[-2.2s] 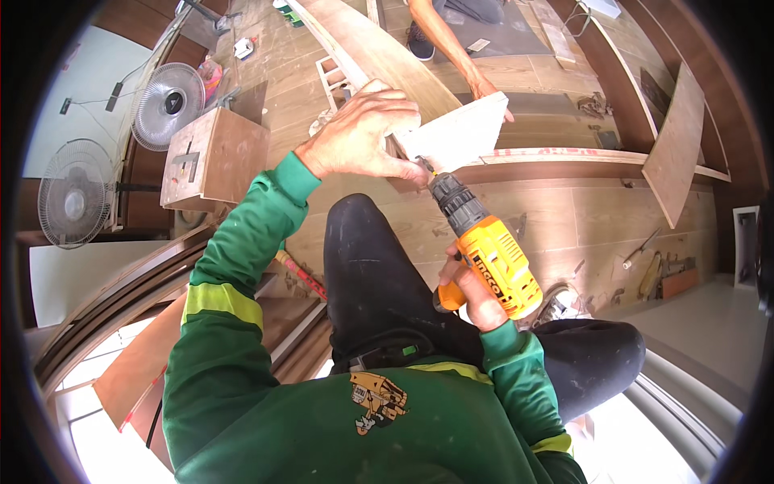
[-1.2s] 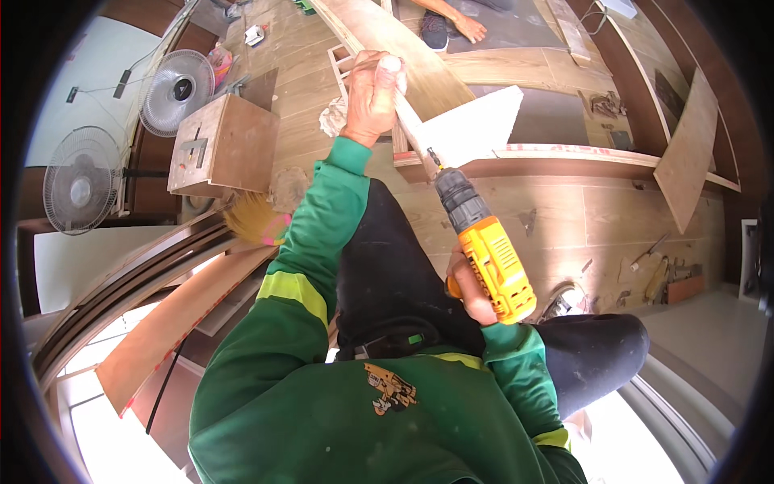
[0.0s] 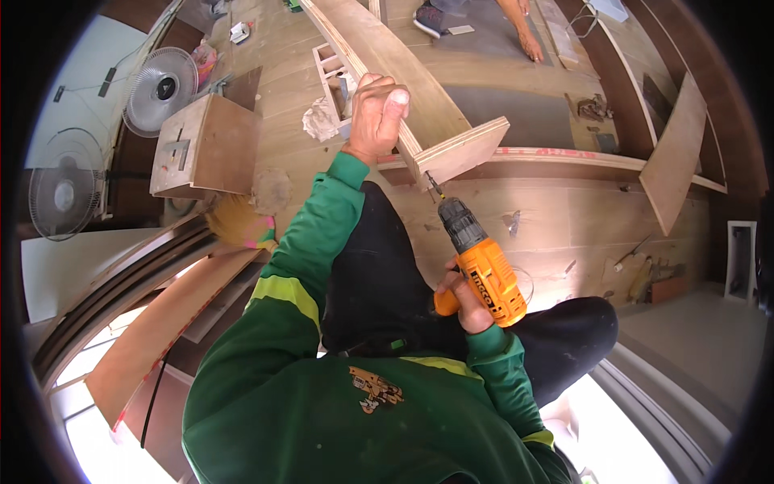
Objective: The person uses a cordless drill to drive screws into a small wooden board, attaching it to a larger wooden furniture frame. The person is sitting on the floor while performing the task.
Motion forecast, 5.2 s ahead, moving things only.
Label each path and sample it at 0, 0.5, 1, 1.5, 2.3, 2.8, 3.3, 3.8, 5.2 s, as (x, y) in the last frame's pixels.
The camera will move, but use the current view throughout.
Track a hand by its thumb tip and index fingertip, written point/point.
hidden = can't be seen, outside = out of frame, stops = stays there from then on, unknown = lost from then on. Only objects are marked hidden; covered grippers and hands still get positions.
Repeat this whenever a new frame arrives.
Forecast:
orange cordless drill: (483, 269) (485, 261) (484, 266) (490, 261) (485, 268) (476, 271) (486, 272) (490, 283) (495, 284)
long plywood frame with small end board: (423, 109) (425, 110) (426, 106) (425, 101) (405, 89) (399, 86) (413, 87) (419, 98) (421, 111)
left hand: (405, 97)/(397, 115) (429, 130)/(407, 124) (423, 114)/(406, 122) (423, 106)/(406, 109) outside (297, 11)/(317, 26) outside/(356, 7) (373, 62)/(373, 79) (346, 52)/(368, 51)
right hand: (452, 279)/(450, 268) (452, 273)/(453, 253) (450, 274)/(451, 256) (458, 269)/(464, 253) (449, 281)/(448, 268) (445, 289)/(452, 272) (454, 290)/(460, 274) (459, 288)/(459, 279) (475, 271)/(489, 266)

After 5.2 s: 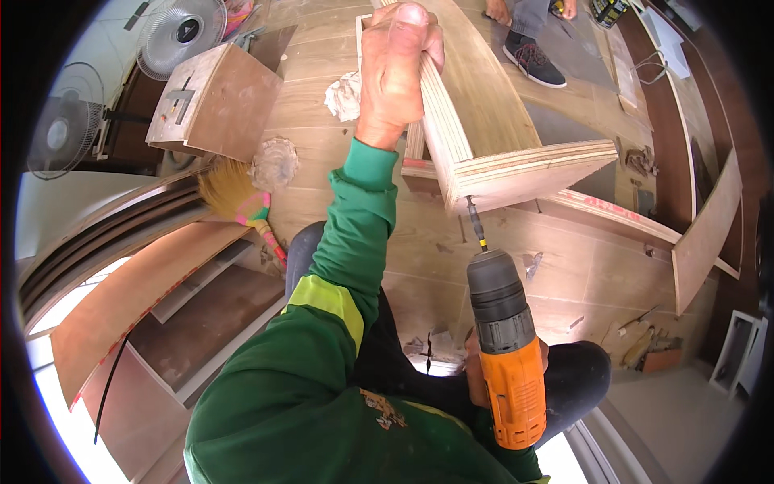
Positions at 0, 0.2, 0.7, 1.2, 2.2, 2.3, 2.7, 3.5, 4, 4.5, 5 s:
orange cordless drill: (508, 353) (512, 350) (559, 364) (532, 338) (492, 340) (487, 336) (510, 343) (481, 329) (475, 328) stops
long plywood frame with small end board: (484, 121) (486, 116) (491, 112) (486, 110) (506, 149) (511, 146) (525, 202) (500, 126) (498, 133) (496, 134) (494, 149)
left hand: (404, 11)/(432, 22) (410, 11)/(428, 53) (421, 16)/(427, 63) (404, 32)/(418, 76) (437, 36)/(441, 83) (434, 34)/(438, 84) (436, 129)/(458, 89) outside/(435, 22) (437, 15)/(432, 46) (445, 21)/(433, 47) outside/(433, 52)
right hand: (489, 331)/(508, 330) (503, 336)/(519, 338) (526, 357)/(535, 344) (497, 345)/(507, 335) (461, 347)/(469, 336) (455, 343)/(466, 334) (461, 351)/(465, 343) (443, 332)/(448, 319) (439, 332)/(444, 318) (437, 326)/(440, 315) (454, 326)/(464, 309)

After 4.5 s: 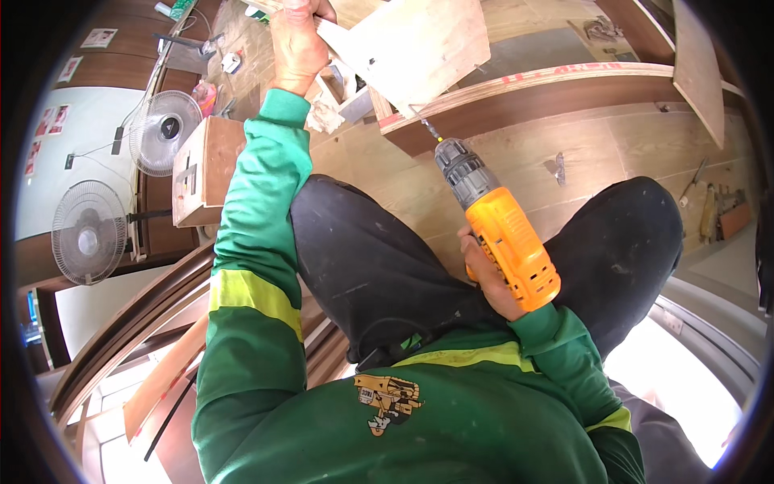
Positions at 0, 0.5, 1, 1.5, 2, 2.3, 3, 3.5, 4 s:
orange cordless drill: (502, 227) (501, 232) (520, 227) (520, 223) (519, 222) (514, 225) (544, 293) (574, 334) (541, 254)
long plywood frame with small end board: (405, 46) (408, 56) (404, 59) (405, 57) (408, 57) (401, 52) (374, 13) (373, 9) (415, 51)
left hand: outside/(323, 24) (264, 2)/(319, 24) outside/(319, 29) (254, 8)/(316, 30) outside/(318, 32) (277, 3)/(318, 35) (311, 27)/(337, 45) (269, 35)/(348, 36) (258, 2)/(334, 30)
right hand: (466, 247)/(464, 233) (481, 237)/(483, 216) (487, 241)/(488, 225) (486, 236)/(486, 228) (484, 236)/(485, 230) (482, 237)/(485, 220) (495, 259)/(507, 255) (507, 270)/(522, 259) (499, 260)/(509, 237)

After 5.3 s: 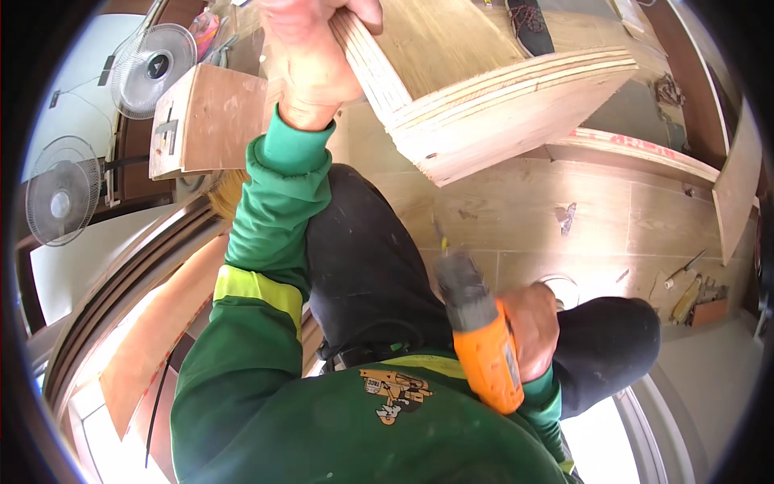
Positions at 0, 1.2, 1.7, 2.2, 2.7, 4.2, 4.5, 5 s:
orange cordless drill: (481, 334) (591, 308) (574, 284) (567, 277) (575, 280) (547, 267) (527, 273) (544, 284)
long plywood frame with small end board: (484, 85) (455, 71) (463, 94) (451, 91) (473, 99) (457, 66) (430, 74) (431, 65)
left hand: outside/(365, 29) (527, 34)/(464, 25) (551, 86)/(512, 90) (567, 86)/(514, 85) (583, 96)/(522, 90) (568, 130)/(515, 110) (561, 131)/(499, 106) (509, 106)/(504, 123)
right hand: (485, 319)/(501, 304) (553, 322)/(562, 305) (530, 300)/(537, 275) (520, 295)/(531, 269) (530, 295)/(538, 268) (512, 293)/(522, 274) (500, 296)/(506, 281) (517, 299)/(526, 284)

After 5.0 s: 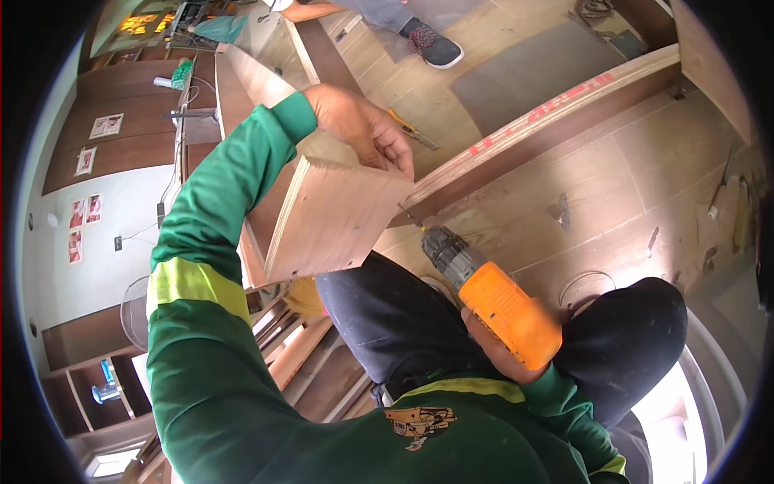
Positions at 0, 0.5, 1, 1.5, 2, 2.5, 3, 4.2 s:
orange cordless drill: (493, 298) (492, 310) (499, 298) (501, 295) (508, 293) (502, 299) (504, 301) (512, 317)
long plywood frame with small end board: (321, 194) (327, 198) (333, 206) (330, 198) (333, 196) (328, 202) stops
left hand: (385, 182)/(402, 188) (390, 189)/(405, 192) (392, 182)/(408, 188) (397, 176)/(410, 183) (404, 179)/(412, 182) (400, 182)/(409, 184) stops
right hand: (469, 319)/(471, 304) (464, 332)/(472, 304) (472, 319)/(473, 300) (477, 308)/(476, 292) (473, 311)/(485, 294) (480, 308)/(479, 300) (479, 309)/(484, 306) (488, 327)/(490, 322)

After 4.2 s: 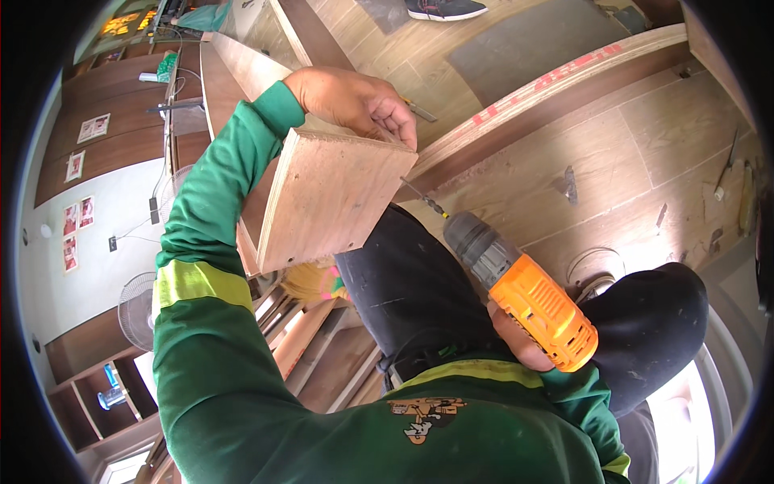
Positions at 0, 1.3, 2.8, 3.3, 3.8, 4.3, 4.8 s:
orange cordless drill: (527, 295) (510, 316) (525, 230) (533, 232) stops
long plywood frame with small end board: (321, 181) (319, 173) (324, 173) (325, 165) (317, 167) stops
left hand: (394, 155)/(407, 157) (433, 131)/(391, 151) (400, 143)/(414, 150) (438, 85)/(408, 146) (440, 90)/(387, 146) (408, 155)/(439, 100) (454, 98)/(397, 139)
right hand: (500, 307)/(503, 301) (488, 331)/(493, 300) (545, 228)/(543, 212) (382, 239)/(400, 184) (375, 233)/(388, 177) (373, 226)/(384, 177) (382, 217)/(388, 178)

